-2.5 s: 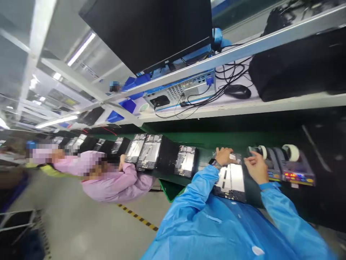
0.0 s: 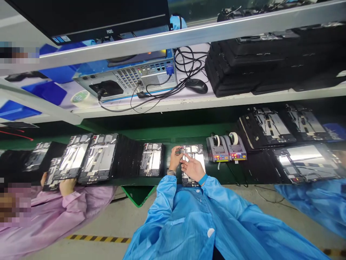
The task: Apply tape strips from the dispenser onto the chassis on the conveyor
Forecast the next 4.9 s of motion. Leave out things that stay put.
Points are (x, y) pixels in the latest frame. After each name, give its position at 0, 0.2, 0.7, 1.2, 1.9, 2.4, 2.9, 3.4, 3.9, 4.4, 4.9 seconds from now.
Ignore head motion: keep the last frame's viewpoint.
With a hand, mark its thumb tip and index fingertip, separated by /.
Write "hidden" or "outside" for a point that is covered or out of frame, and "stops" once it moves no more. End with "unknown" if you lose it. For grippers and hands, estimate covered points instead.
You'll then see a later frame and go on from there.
left hand: (183, 153)/(181, 148) (183, 153)/(182, 148) (183, 153)/(183, 149) (182, 153)/(183, 149) (182, 153)/(184, 150) (184, 153)/(184, 150) (184, 153)/(184, 150) (182, 160)/(180, 154) (184, 168)/(183, 164) stops
right hand: (189, 159)/(185, 154) (189, 158)/(184, 154) (189, 156)/(184, 154) (190, 155)/(185, 154) (189, 157)/(184, 158) (191, 157)/(185, 151) (193, 154)/(189, 152) (239, 165)/(239, 168) (240, 162)/(239, 163) (221, 163)/(222, 163) unknown

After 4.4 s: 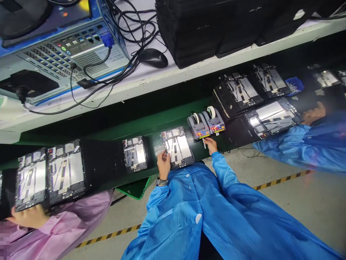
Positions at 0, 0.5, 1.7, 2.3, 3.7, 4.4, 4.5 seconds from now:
long white tape strip: (204, 143) hidden (167, 142) (171, 140) stops
left hand: (168, 154)/(165, 151) (168, 154)/(166, 151) (165, 143)/(164, 143) (164, 143)/(162, 142) (165, 145)/(163, 140) (173, 145)/(163, 139) (175, 146)/(162, 139)

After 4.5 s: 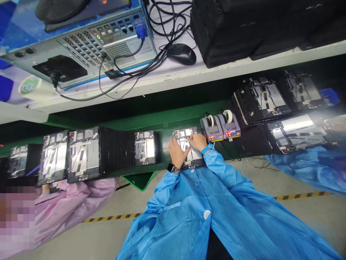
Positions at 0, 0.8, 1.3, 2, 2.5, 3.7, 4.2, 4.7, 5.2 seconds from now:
black and silver tablet chassis: (189, 148) (189, 148) (189, 148) (189, 148) (189, 148) (189, 148) (189, 148) (188, 147) (181, 146)
left hand: (188, 146)/(176, 137) (189, 146)/(175, 137) (190, 143)/(176, 136) (189, 137)/(189, 136) (189, 137)/(189, 137) (188, 136)/(189, 137) (183, 141)/(174, 132) (178, 141)/(175, 137) (168, 149)/(166, 144)
right hand: (190, 139)/(190, 141) (190, 139)/(191, 141) (191, 139)/(192, 141) (191, 139)/(192, 142) (191, 140)/(192, 142) (191, 139)/(191, 140) (189, 139)/(196, 138) (200, 141)/(202, 139) (190, 152)/(190, 142)

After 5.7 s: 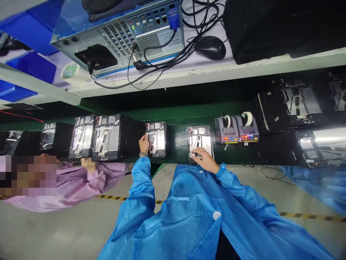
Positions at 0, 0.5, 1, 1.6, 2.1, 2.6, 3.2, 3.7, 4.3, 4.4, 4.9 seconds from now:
short white tape strip: (246, 144) (246, 144) (245, 144) (251, 146) (236, 145) hidden hidden hidden hidden hidden hidden
right hand: (193, 156)/(190, 153) (238, 151)/(237, 151) (247, 143)/(247, 144) (246, 142)/(250, 146) (231, 141)/(239, 137) (210, 131)/(213, 118) (209, 131)/(211, 117) (210, 133)/(206, 124) (207, 133)/(205, 122) (205, 133)/(205, 121) (210, 128)/(214, 114)

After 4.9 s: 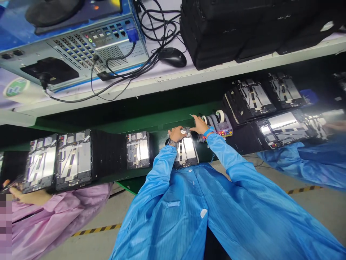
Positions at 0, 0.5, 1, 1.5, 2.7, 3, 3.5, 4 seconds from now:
left hand: (187, 134)/(183, 129) (168, 130)/(167, 126) (171, 140)/(169, 137) (172, 139)/(170, 137) (172, 139)/(171, 136) stops
right hand: (190, 130)/(191, 116) (183, 137)/(184, 125) (174, 136)/(167, 130) (175, 136)/(166, 131) (176, 139)/(173, 139) (177, 137)/(173, 139) (176, 137)/(173, 138) (177, 145)/(172, 141)

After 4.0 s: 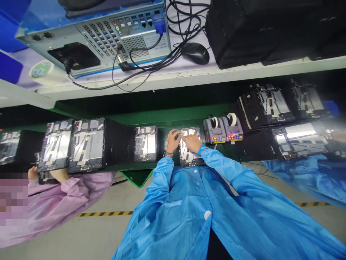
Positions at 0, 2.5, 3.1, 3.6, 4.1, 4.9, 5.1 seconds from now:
right hand: (185, 143)/(181, 138) (177, 140)/(181, 138) (179, 140)/(182, 137) (190, 139)/(191, 139) (187, 137)/(187, 139) (191, 139)/(190, 140) (191, 139)/(190, 140)

